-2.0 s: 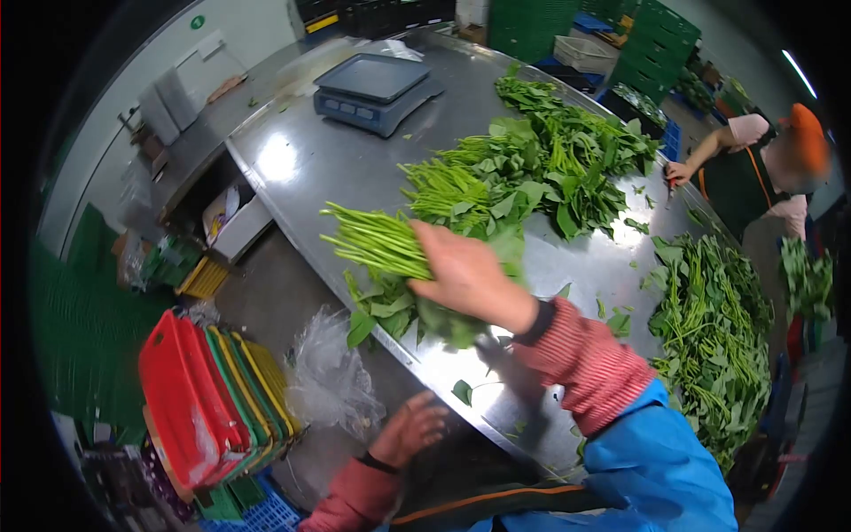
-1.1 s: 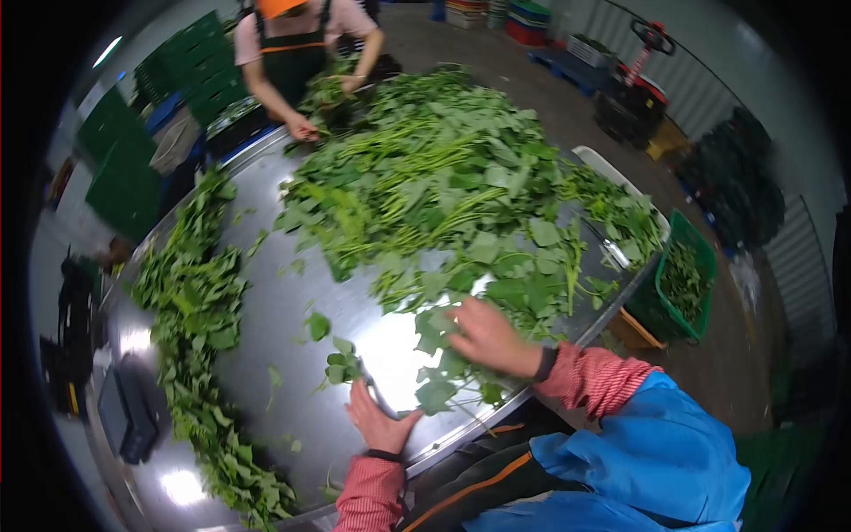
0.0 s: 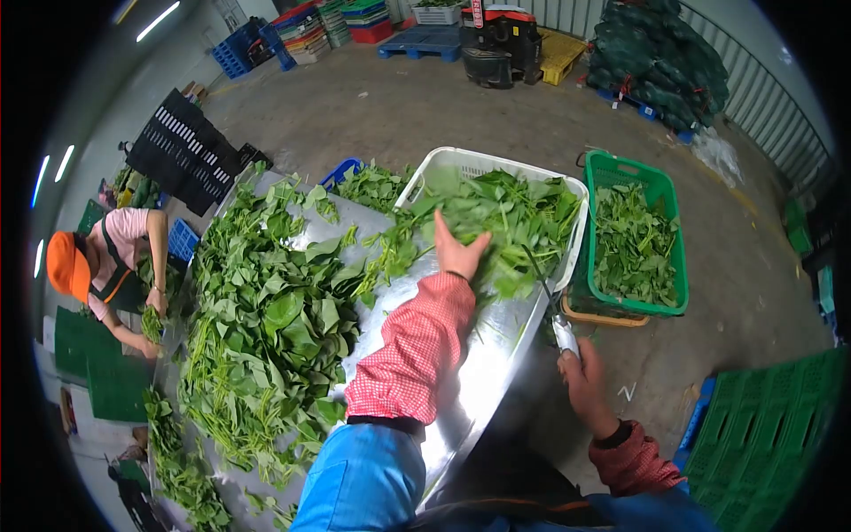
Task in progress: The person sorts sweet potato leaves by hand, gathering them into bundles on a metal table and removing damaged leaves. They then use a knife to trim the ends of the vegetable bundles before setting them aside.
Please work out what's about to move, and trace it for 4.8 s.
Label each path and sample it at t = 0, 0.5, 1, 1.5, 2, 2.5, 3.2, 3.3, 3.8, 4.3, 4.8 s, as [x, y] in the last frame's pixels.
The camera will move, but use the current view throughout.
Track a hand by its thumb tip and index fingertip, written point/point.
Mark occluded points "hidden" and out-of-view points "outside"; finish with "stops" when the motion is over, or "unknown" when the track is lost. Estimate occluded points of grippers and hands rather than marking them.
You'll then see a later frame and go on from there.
white-handled knife: [556, 314] [425, 384] [398, 398] [374, 411] [374, 411] [374, 411] [374, 411] [374, 411] [383, 407] [392, 403] [401, 399]
large handful of sweet potato leaves: hidden hidden [223, 384] [233, 390] [238, 388] [222, 370] [205, 326] [188, 312] [258, 412] [344, 473] [332, 507]
left hand: [485, 243]/[440, 215] [404, 447]/[404, 440] [347, 513]/[342, 507] [335, 509]/[331, 504] [334, 509]/[329, 504] [335, 507]/[332, 503] [330, 507]/[329, 503] [329, 507]/[329, 502] [224, 495]/[196, 467] [287, 493]/[296, 465] [306, 503]/[313, 495]
right hand: [564, 355]/[560, 350] [449, 387]/[447, 374] [251, 432]/[242, 428] [212, 390]/[204, 387] [207, 372]/[191, 366] [190, 368]/[176, 360] [164, 328]/[163, 318] [144, 315]/[147, 303] [197, 403]/[191, 393] [290, 470]/[278, 429] [411, 399]/[411, 387]

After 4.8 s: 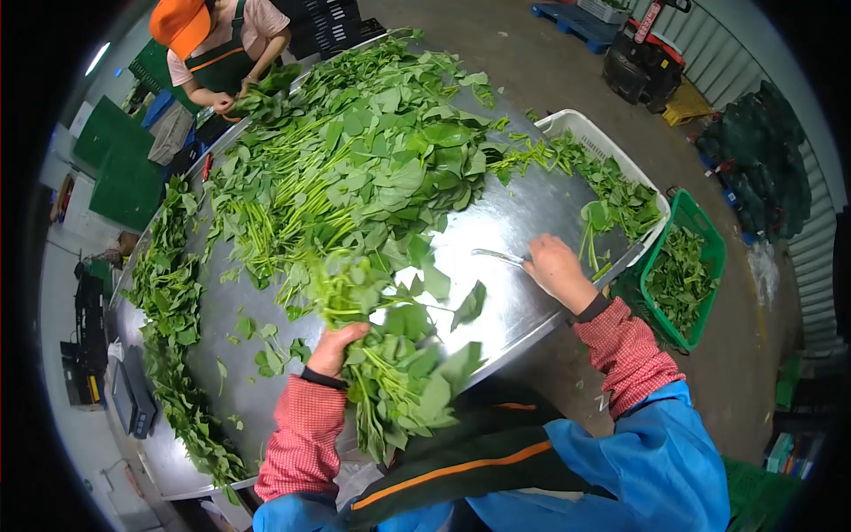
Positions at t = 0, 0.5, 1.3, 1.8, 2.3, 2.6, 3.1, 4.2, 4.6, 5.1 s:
white-handled knife: [516, 261] [465, 286] [438, 276] [558, 230] [554, 251] stops
large handful of sweet potato leaves: [379, 346] [413, 345] [398, 337] [340, 285] [390, 290] stops
sorted bundle of sweet potato leaves: hidden hidden hidden hidden hidden hidden [318, 329] [277, 388] [297, 355] [325, 326]
left hand: [367, 324]/[376, 319] [387, 320]/[401, 318] [409, 320]/[405, 303] [370, 317]/[374, 286] [366, 352]/[355, 345] [376, 316]/[374, 315] [340, 362]/[341, 353] [304, 390]/[309, 390] [324, 363]/[336, 354] [348, 360]/[351, 356]
right hand: [523, 265]/[527, 256] [487, 298]/[480, 281] [456, 279]/[455, 273] [551, 238]/[556, 226] [419, 300]/[435, 295] [393, 317]/[403, 311] [355, 372]/[362, 365] [383, 321]/[394, 317] [371, 332]/[372, 329] [345, 449]/[344, 440]

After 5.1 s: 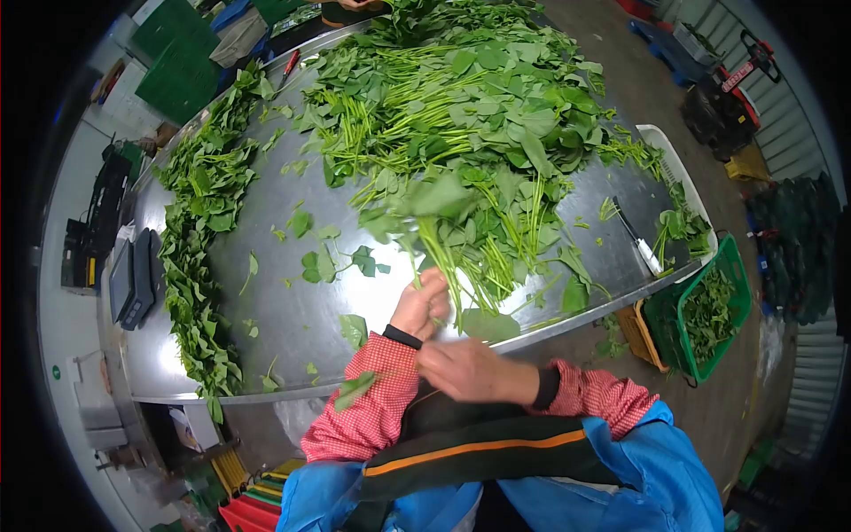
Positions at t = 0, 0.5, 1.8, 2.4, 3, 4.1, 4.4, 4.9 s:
large handful of sweet potato leaves: [495, 229] [495, 229] [495, 229] [495, 229] [495, 229] [495, 229] [495, 229] [464, 235]
sorted bundle of sweet potato leaves: [425, 233] [376, 244] [422, 204] [329, 254] [331, 278] [259, 291] [332, 291] [343, 281]
left hand: [441, 276]/[443, 273] [412, 279]/[405, 279] [467, 248]/[450, 244] [376, 270]/[363, 273] [359, 301]/[364, 304] [303, 289]/[310, 286] [358, 310]/[368, 304] [370, 303]/[378, 299]
right hand: [427, 373]/[429, 362] [430, 299]/[443, 286] [488, 264]/[499, 261] [408, 300]/[418, 291] [510, 233]/[524, 232] [419, 277]/[426, 268] [369, 340]/[375, 333] [476, 254]/[488, 224]

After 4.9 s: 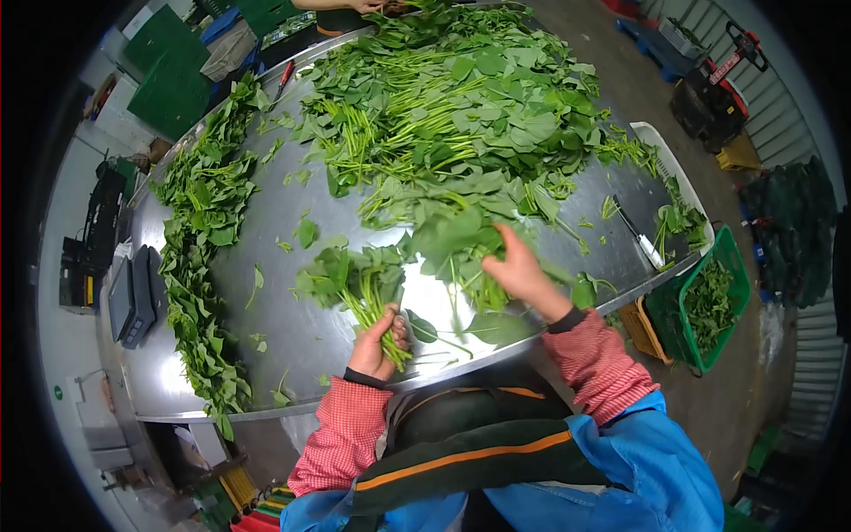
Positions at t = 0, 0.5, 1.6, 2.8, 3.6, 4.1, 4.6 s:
large handful of sweet potato leaves: [472, 239] [426, 265] stops
sorted bundle of sweet potato leaves: [356, 290] [360, 297] [460, 255] [293, 306] [320, 302] [297, 294] [299, 297]
left hand: [386, 311]/[393, 307] [386, 309]/[404, 306] [515, 295]/[513, 288] [342, 322]/[341, 320] [367, 329]/[361, 322] [332, 319]/[328, 307] [352, 341]/[342, 323]
right hand: [488, 258]/[498, 228] [581, 243]/[590, 235] [522, 274]/[519, 278] [404, 279]/[409, 286] [369, 323]/[385, 327] [382, 348]/[396, 345] [358, 317]/[355, 320]

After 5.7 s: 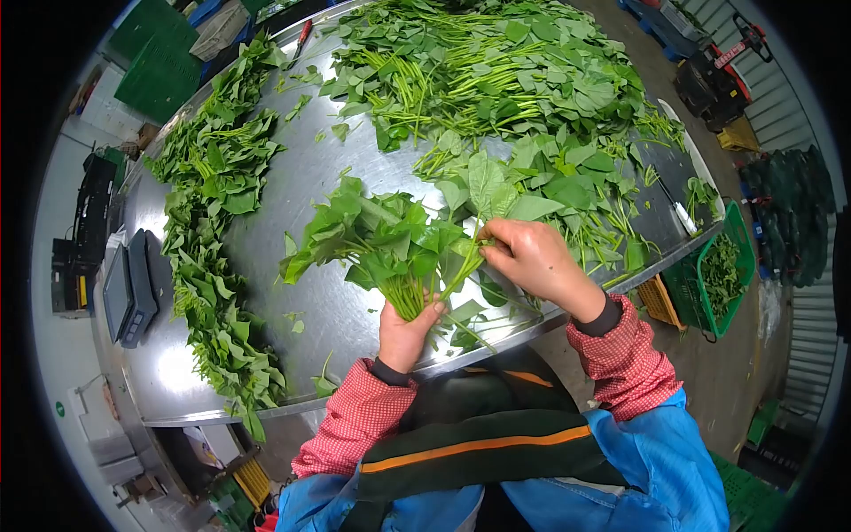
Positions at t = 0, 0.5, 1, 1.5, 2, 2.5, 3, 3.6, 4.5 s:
sorted bundle of sweet potato leaves: [379, 253] [336, 264] [385, 248] [405, 240] [368, 258] [340, 256] [284, 269] [354, 251] [379, 236]
left hand: [439, 306]/[425, 292] [406, 290]/[392, 281] [430, 286]/[438, 280] [473, 287]/[469, 275] [434, 282]/[427, 275] [399, 274]/[398, 269] [351, 270]/[345, 265] [401, 280]/[405, 275] [447, 279]/[438, 267]
right hand: [488, 251]/[495, 242] [521, 218]/[520, 210] [561, 240]/[568, 239] [488, 267]/[487, 268] [457, 339]/[465, 331] [480, 339]/[474, 326] [473, 286]/[477, 283] [536, 248]/[537, 251] [469, 286]/[484, 281]

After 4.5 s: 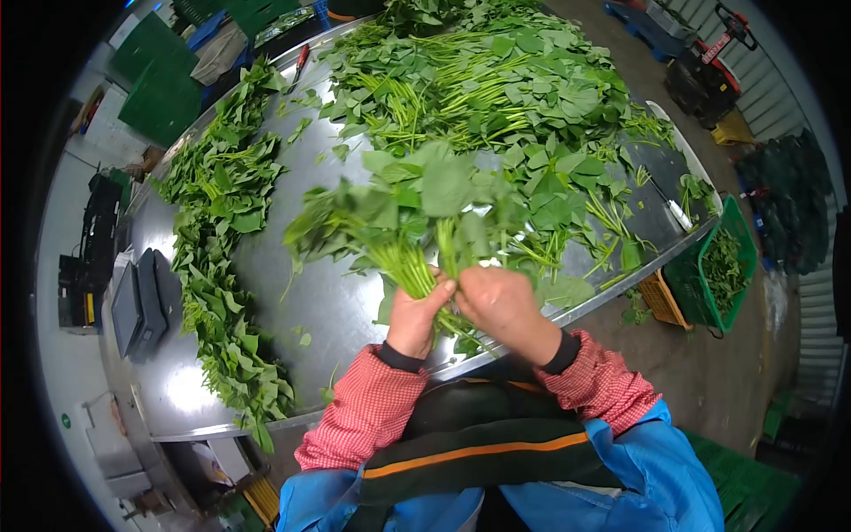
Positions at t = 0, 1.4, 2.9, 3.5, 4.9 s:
sorted bundle of sweet potato leaves: [379, 246] [315, 276] [267, 279] [373, 260] [430, 223]
left hand: [445, 284]/[435, 273] [369, 275]/[376, 277] [315, 281]/[332, 279] [416, 289]/[420, 287] [482, 254]/[479, 245]
right hand: [465, 289]/[480, 284] [439, 283]/[436, 282] [459, 249]/[464, 256] [532, 256]/[542, 255] [611, 210]/[612, 217]

